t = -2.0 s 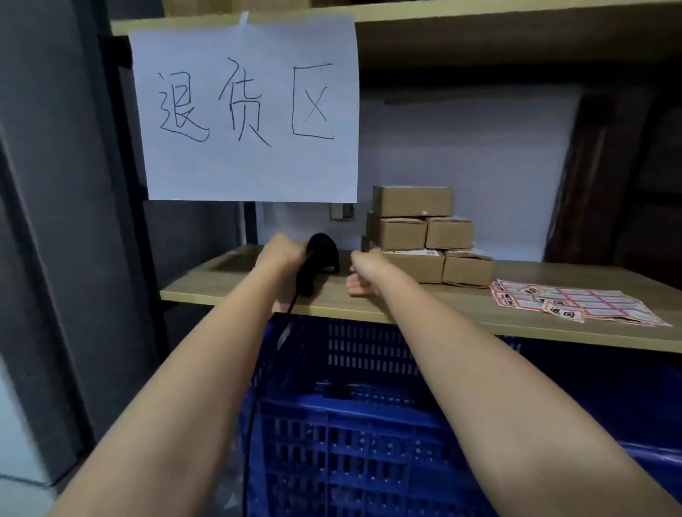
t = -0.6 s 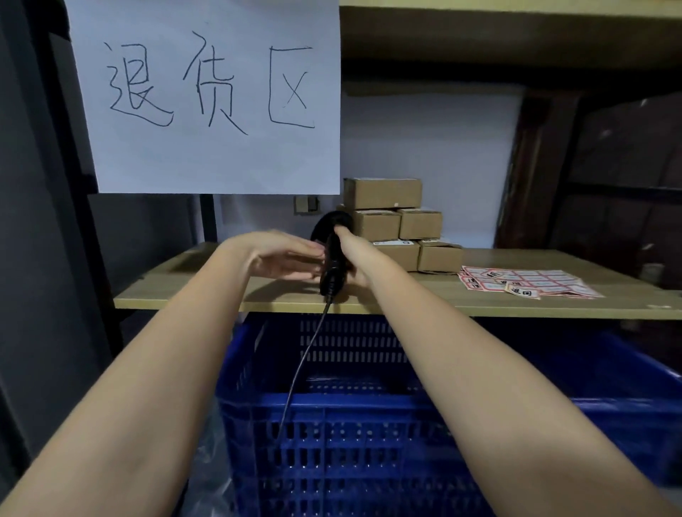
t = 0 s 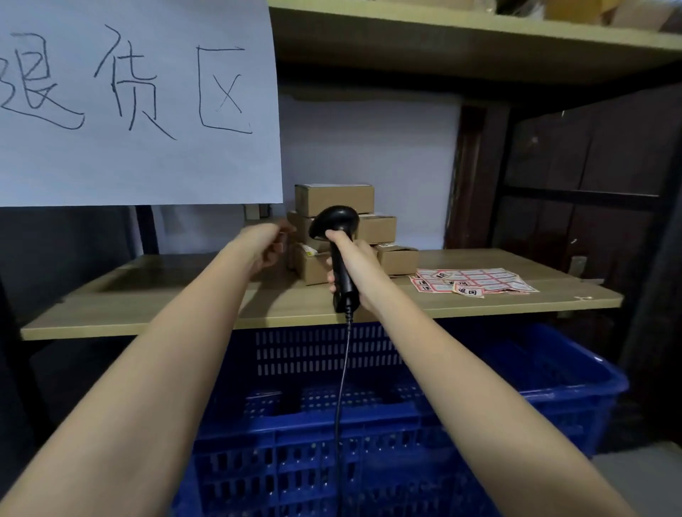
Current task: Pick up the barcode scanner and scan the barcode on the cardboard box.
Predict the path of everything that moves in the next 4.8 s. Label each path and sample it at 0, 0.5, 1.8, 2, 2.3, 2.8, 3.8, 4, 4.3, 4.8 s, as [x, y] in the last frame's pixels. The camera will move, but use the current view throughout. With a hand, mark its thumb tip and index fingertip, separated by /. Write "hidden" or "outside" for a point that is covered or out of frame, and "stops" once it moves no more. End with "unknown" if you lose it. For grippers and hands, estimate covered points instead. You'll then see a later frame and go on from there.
black corded barcode scanner: [341, 252] [376, 227] [443, 224] [455, 241] [463, 266] [467, 270] [477, 247] [474, 246] [429, 253] [288, 250]
small cardboard box with shipping label: [335, 198] [335, 198] [356, 213] [353, 233] [351, 249] [355, 251] [372, 280] [375, 283] [370, 283] [387, 282]
left hand: [292, 229]/[290, 232] [338, 194]/[292, 188] [337, 238]/[314, 175] [333, 267]/[321, 193] [341, 275]/[325, 198] [349, 275]/[333, 198] [362, 286]/[340, 253] [367, 290]/[346, 262] [358, 280]/[347, 263] [281, 251]/[282, 274]
right hand: [324, 232]/[331, 247] [357, 222]/[366, 226] [441, 218]/[421, 232] [456, 245]/[447, 257] [460, 280]/[462, 286] [463, 285]/[471, 295] [458, 241]/[476, 271] [455, 239]/[457, 264] [425, 241]/[425, 272] [279, 232]/[276, 246]

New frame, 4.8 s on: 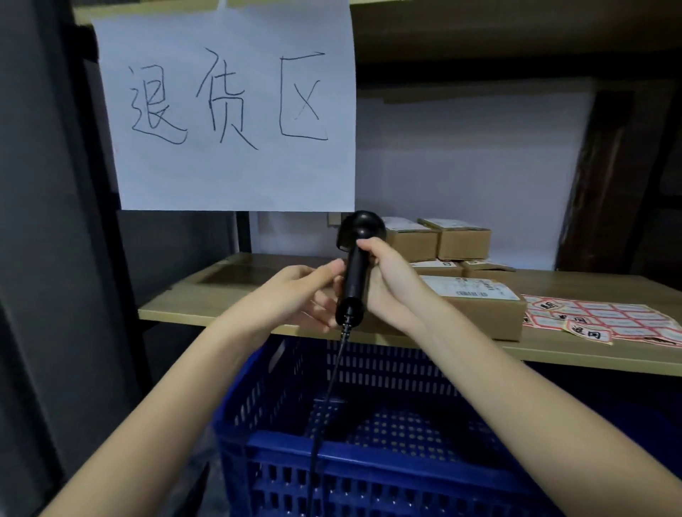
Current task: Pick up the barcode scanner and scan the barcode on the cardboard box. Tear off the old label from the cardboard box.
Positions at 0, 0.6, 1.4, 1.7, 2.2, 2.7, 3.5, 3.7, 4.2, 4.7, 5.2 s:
black corded barcode scanner: [357, 262] [308, 267] [307, 274] [317, 273] stops
small cardboard box with shipping label: [472, 306] [472, 306] [472, 306] [472, 306] [467, 307] [468, 318] [451, 312] [452, 310] [464, 313] stops
red-bordered sticker with handwritten characters: [587, 333] [587, 333] [587, 333] [587, 333] [587, 333] [587, 333] [587, 333] [588, 332] [590, 329] [583, 292] [530, 288]
left hand: [347, 264]/[348, 287] [308, 267]/[309, 268] [306, 257]/[301, 282] [328, 259]/[306, 254] [470, 301]/[464, 265] [484, 335]/[468, 299] [441, 330]/[459, 291] [449, 331]/[460, 287] [533, 328]/[540, 291] [554, 286]/[547, 294] [509, 291]/[511, 310]
right hand: [350, 243]/[345, 257] [310, 267]/[310, 271] [321, 263]/[320, 288] [395, 246]/[387, 242] [527, 284]/[498, 273] [517, 306]/[498, 296] [482, 322]/[477, 307] [499, 307]/[491, 296] [581, 331]/[595, 331] [576, 287]/[582, 283] [527, 279]/[532, 266]

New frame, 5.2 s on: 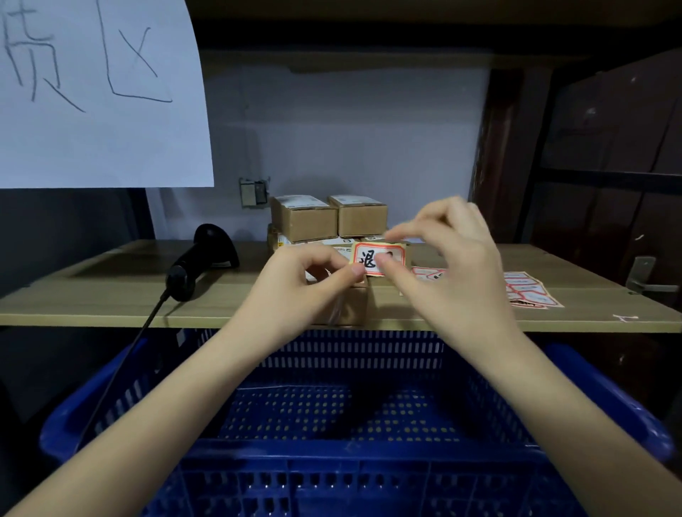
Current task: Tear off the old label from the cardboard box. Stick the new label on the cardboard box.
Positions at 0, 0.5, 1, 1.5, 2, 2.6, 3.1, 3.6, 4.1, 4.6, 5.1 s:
red-bordered sticker with handwritten characters: [378, 259] [359, 261] [386, 234] [350, 255] [327, 308] [339, 308] [335, 320] [337, 308] [337, 302] stops
yellow sticker backing paper: hidden [345, 266] [297, 249] [262, 304] hidden hidden hidden hidden hidden hidden hidden
left hand: [362, 264]/[364, 283] [344, 272]/[353, 281] [276, 254]/[288, 267] [251, 291]/[229, 302] [319, 286]/[317, 310] [302, 261]/[292, 292] [327, 308]/[317, 322] [326, 298]/[319, 304] [327, 292]/[315, 299] [328, 292]/[310, 300] [333, 295]/[328, 282]
right hand: [377, 250]/[383, 236] [352, 270]/[352, 266] [400, 235]/[397, 240] [361, 253]/[364, 266] [332, 303]/[344, 324] [352, 303]/[362, 317] [322, 340]/[343, 324] [349, 293]/[349, 298] [353, 288]/[359, 297] [356, 288]/[367, 295] [342, 295]/[352, 279]

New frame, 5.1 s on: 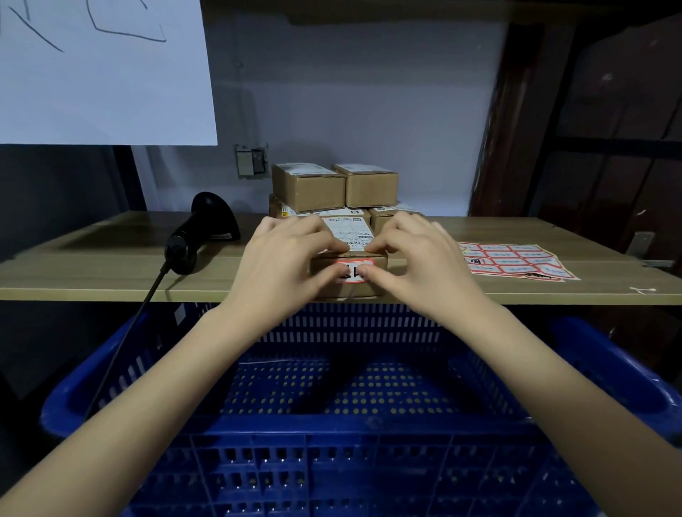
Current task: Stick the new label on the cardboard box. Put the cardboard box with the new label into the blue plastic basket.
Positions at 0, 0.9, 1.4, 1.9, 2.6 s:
small cardboard box with shipping label: [348, 256] [348, 259] [406, 286] [548, 374] [557, 362]
red-bordered sticker with handwritten characters: [354, 271] [354, 270] [412, 323] [542, 403] [536, 394]
left hand: [350, 266]/[343, 253] [318, 231]/[321, 249] [377, 287]/[386, 268] [494, 368]/[506, 353] [508, 366]/[512, 365]
right hand: [358, 266]/[367, 251] [381, 233]/[366, 245] [433, 267]/[425, 259] [560, 335]/[537, 338] [544, 349]/[534, 357]

